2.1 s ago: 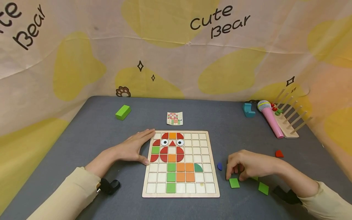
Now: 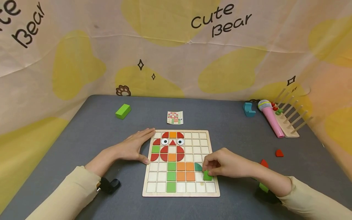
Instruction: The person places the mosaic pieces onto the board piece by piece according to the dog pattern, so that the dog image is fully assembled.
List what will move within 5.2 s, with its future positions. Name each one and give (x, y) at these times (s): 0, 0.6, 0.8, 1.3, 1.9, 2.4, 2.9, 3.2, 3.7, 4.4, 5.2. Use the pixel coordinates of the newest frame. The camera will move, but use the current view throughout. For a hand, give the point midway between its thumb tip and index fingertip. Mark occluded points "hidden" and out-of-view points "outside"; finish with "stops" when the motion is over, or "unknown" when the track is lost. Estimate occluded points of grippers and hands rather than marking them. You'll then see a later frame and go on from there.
green square tile: (207, 175) (200, 177) stops
green square tile: (254, 176) (254, 176) (254, 176) (254, 176) (254, 176) (254, 176) (253, 174) (252, 172) (247, 167) (223, 169) (201, 183)
right hand: (204, 174) (198, 175) (198, 176) (197, 176) (221, 162) (245, 171) (253, 175) (255, 173) (245, 168) (219, 169) (198, 181)

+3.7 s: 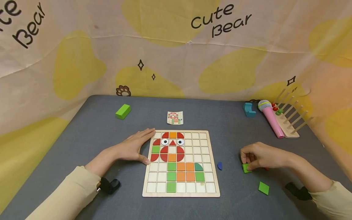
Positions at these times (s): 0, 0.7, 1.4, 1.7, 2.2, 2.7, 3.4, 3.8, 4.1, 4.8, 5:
green square tile: (247, 167) (223, 169) (201, 183) (201, 185) stops
right hand: (245, 169) (218, 169) (198, 181) (199, 185) (198, 187) (203, 173) (255, 131) (269, 142) (276, 148) (276, 153) (276, 154)

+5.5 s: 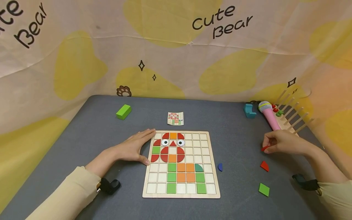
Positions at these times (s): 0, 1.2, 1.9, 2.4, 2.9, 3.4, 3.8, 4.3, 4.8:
red quarter-circle tile: (265, 149) (199, 140) (190, 141) stops
right hand: (263, 151) (193, 143) (187, 139) (185, 141) (186, 141) (211, 144) (236, 160) (261, 185) (261, 191)

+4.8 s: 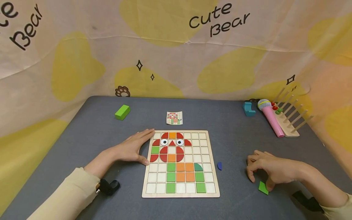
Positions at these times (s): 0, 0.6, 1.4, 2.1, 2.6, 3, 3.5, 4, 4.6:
green square tile: (263, 188) (264, 188) (258, 179) (224, 159) (200, 149) (191, 147) (189, 150) stops
right hand: (260, 189) (261, 192) (256, 183) (221, 160) (197, 147) (190, 145) (187, 147) (186, 148) (195, 143)

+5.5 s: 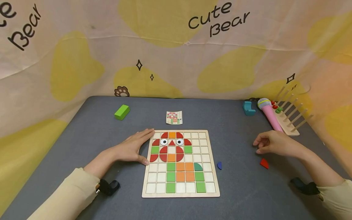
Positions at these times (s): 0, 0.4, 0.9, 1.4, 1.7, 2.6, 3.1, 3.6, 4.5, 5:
red quarter-circle tile: (265, 163) (265, 163) (266, 166) (254, 156) (240, 151) (196, 150) (191, 155) (189, 158) stops
right hand: (253, 150) (262, 160) (261, 163) (251, 156) (235, 151) (193, 150) (185, 154) (183, 157) (190, 154) (214, 158)

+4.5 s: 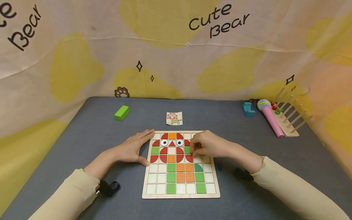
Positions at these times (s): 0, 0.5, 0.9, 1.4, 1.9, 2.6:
right hand: (191, 155) (215, 159) (217, 169) (217, 170) (214, 163) unknown

